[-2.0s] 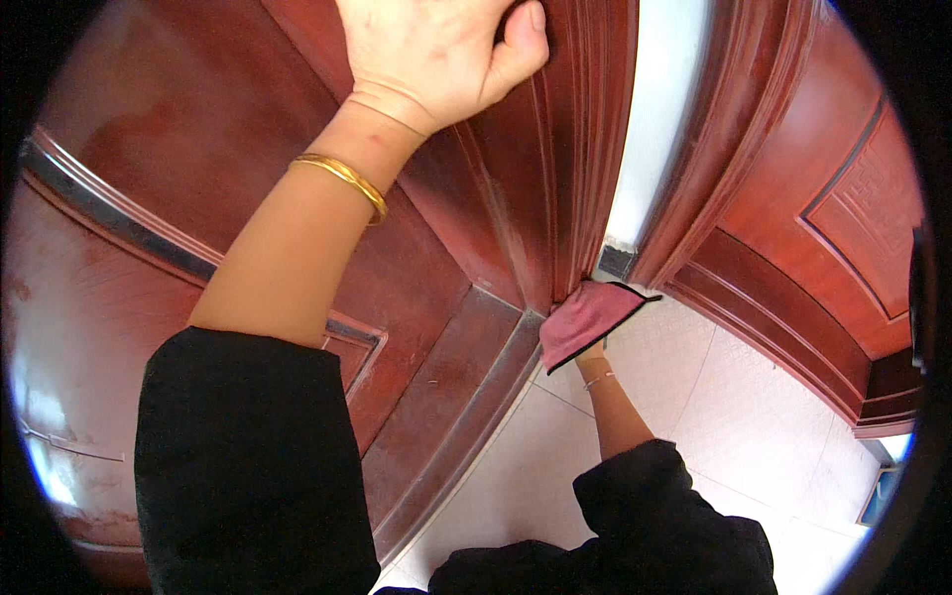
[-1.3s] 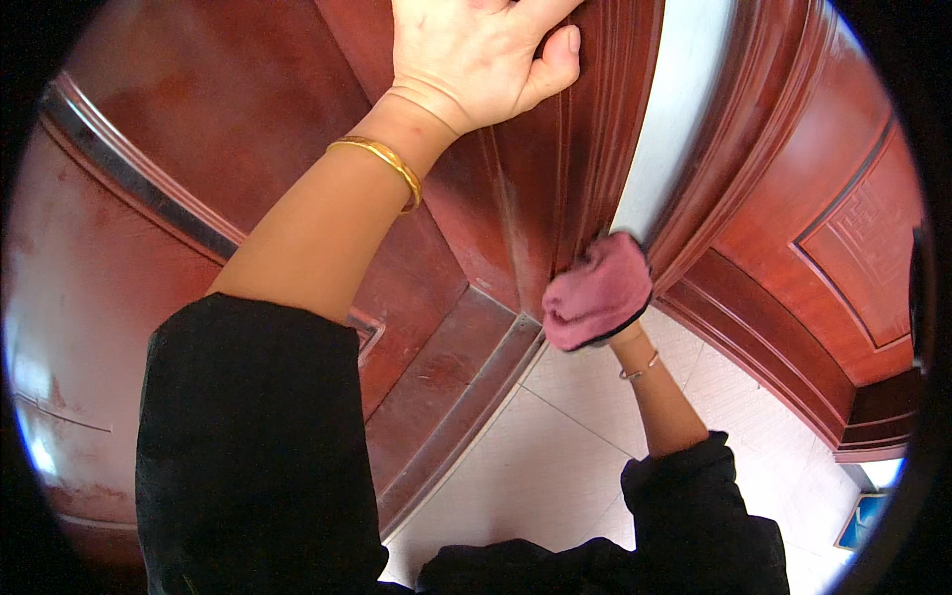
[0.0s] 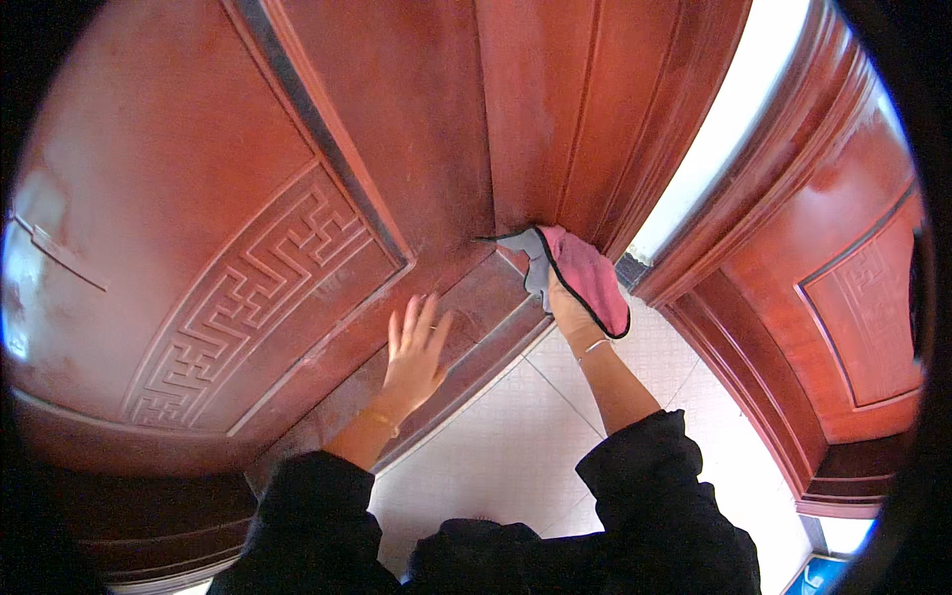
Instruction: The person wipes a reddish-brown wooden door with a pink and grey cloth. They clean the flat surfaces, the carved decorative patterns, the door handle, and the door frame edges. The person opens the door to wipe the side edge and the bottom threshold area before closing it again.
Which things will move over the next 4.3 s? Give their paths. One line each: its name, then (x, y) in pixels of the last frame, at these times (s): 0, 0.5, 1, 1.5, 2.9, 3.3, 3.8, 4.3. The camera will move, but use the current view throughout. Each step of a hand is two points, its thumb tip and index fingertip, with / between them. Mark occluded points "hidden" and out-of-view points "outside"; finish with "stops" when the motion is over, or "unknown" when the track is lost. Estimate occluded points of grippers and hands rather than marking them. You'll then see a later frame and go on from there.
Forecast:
pink and grey cloth: (574, 274) (552, 302) (529, 55) (531, 228) (510, 107) (433, 313) (440, 166) (407, 191)
left hand: (448, 366)/(447, 315) (417, 438)/(408, 381) (417, 437)/(410, 379) (419, 433)/(413, 380) (420, 407)/(417, 379) (419, 416)/(419, 390) (419, 406)/(416, 381) (419, 404)/(414, 379)
right hand: (553, 255)/(560, 246) (544, 316)/(535, 296) (508, 69)/(508, 39) (509, 239)/(504, 219) (446, 112)/(476, 77) (410, 300)/(427, 285) (392, 189)/(410, 166) (379, 204)/(388, 182)

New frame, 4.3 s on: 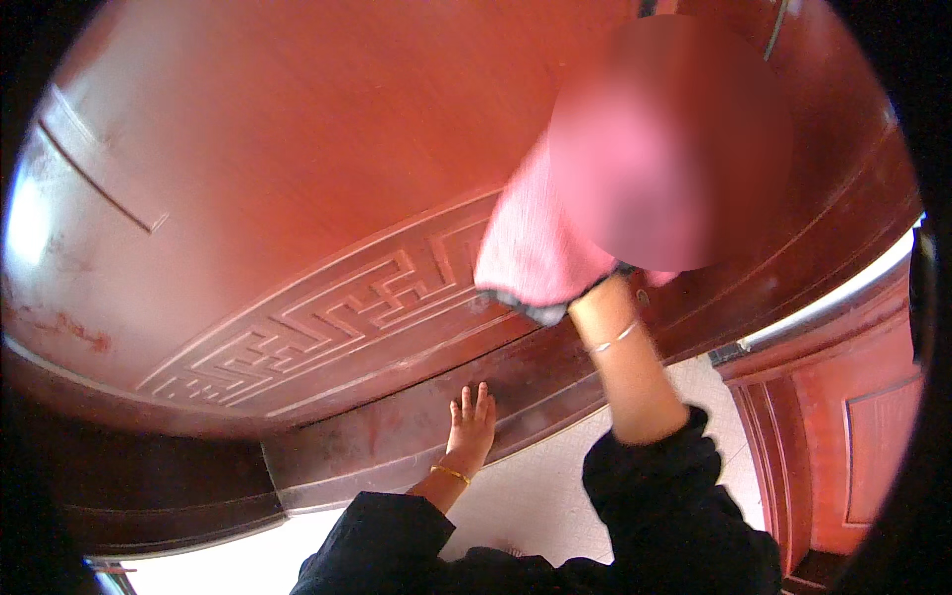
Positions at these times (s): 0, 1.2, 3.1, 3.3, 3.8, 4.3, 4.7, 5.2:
pink and grey cloth: (588, 208) (451, 361) hidden (218, 302) (204, 377) (97, 339) (190, 417) (389, 389)
left hand: (487, 424)/(490, 397) (355, 433)/(320, 398) (204, 413)/(207, 388) (203, 417)/(207, 394) (214, 423)/(213, 404) (238, 419)/(234, 403) (245, 447)/(238, 431) (263, 450)/(230, 432)
right hand: (550, 211)/(567, 189) (456, 370)/(451, 346) unknown

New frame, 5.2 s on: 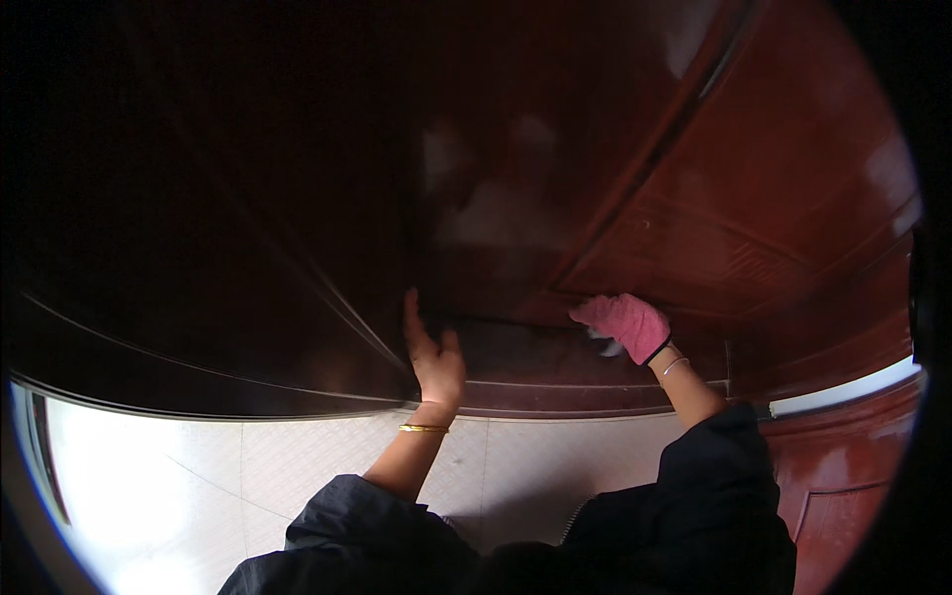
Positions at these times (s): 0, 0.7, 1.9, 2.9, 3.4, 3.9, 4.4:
pink and grey cloth: (623, 323) (568, 248) (573, 310) (636, 335) (455, 279) (361, 230) (389, 349)
left hand: (447, 330)/(412, 292) (437, 346)/(422, 297) (453, 328)/(441, 264) (443, 413)/(428, 354) (400, 440)/(409, 382) (274, 432)/(197, 400) (307, 405)/(231, 379)
right hand: (593, 325)/(569, 309) (539, 242)/(530, 224) (560, 285)/(558, 276) (648, 316)/(674, 316) (497, 258)/(492, 230) (295, 277)/(329, 182) (385, 336)/(390, 303)

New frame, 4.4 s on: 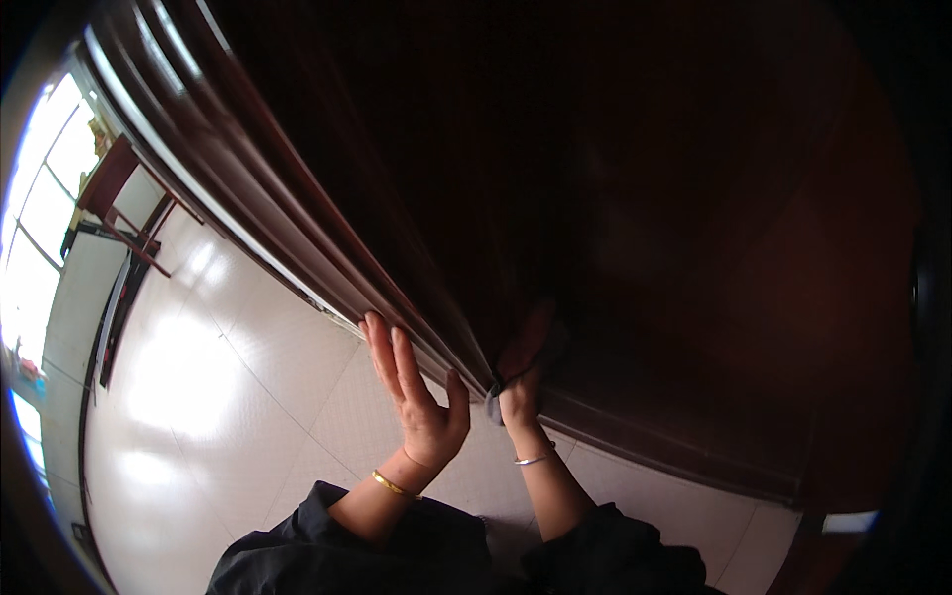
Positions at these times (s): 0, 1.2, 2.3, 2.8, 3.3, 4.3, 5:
pink and grey cloth: (525, 351) (390, 7) (471, 419) (487, 404) (502, 392) (548, 402) (563, 353)
left hand: (447, 371)/(397, 325) (348, 380)/(319, 332) (407, 371)/(351, 321) (420, 368)/(357, 320) (441, 361)/(356, 317) (487, 349)/(508, 315) (482, 362)/(500, 320)
right hand: (527, 338)/(537, 311) (311, 97)/(254, 39) (456, 419)/(457, 407) (452, 412)/(458, 384) (488, 394)/(499, 370) (522, 405)/(523, 405) (543, 341)/(549, 332)

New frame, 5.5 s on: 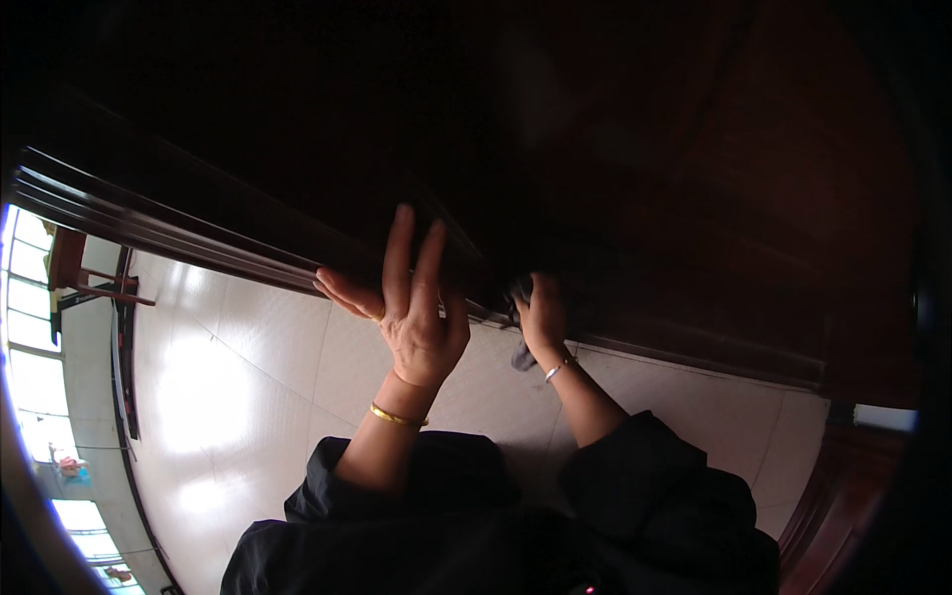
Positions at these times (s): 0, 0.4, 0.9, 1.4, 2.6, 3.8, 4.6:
pink and grey cloth: (527, 309) (550, 297) (467, 356) (475, 337) (585, 267) (678, 302) (794, 360)
left hand: (440, 285)/(439, 228) (426, 295)/(440, 236) (432, 287)/(440, 232) (443, 282)/(444, 227) (488, 323)/(532, 285) (604, 338)/(632, 306) (653, 342)/(657, 290)
right hand: (514, 295)/(532, 275) (504, 299)/(506, 293) (474, 313)/(481, 314) (467, 329)/(484, 321) (576, 295)/(573, 261) (688, 311)/(696, 293) (806, 363)/(818, 351)

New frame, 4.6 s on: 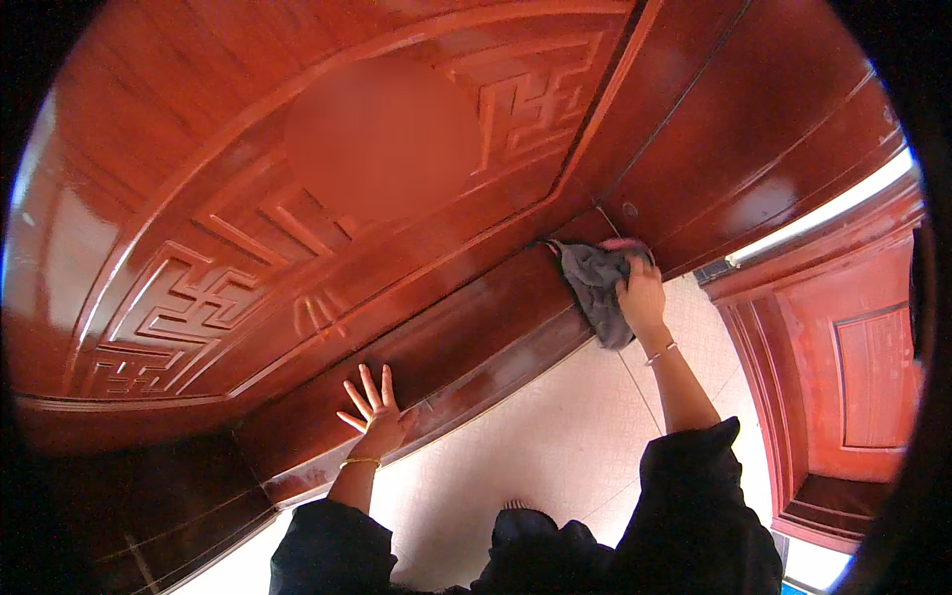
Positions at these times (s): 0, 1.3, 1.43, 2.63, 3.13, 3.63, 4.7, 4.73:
pink and grey cloth: (604, 283) (464, 347) (545, 290) (601, 358) (506, 453) (562, 451) (612, 337) (613, 336)
left hand: (419, 413)/(383, 365) (409, 430)/(369, 370) (405, 430)/(365, 371) (407, 420)/(372, 362) (490, 462)/(479, 424) (484, 478)/(473, 469) unknown
right hand: (621, 272)/(628, 246) (457, 363)/(444, 330) (531, 297)/(534, 257) (623, 356)/(625, 328) (544, 460)/(533, 430) (666, 418)/(633, 394) (624, 302)/(621, 282) (624, 300)/(623, 278)

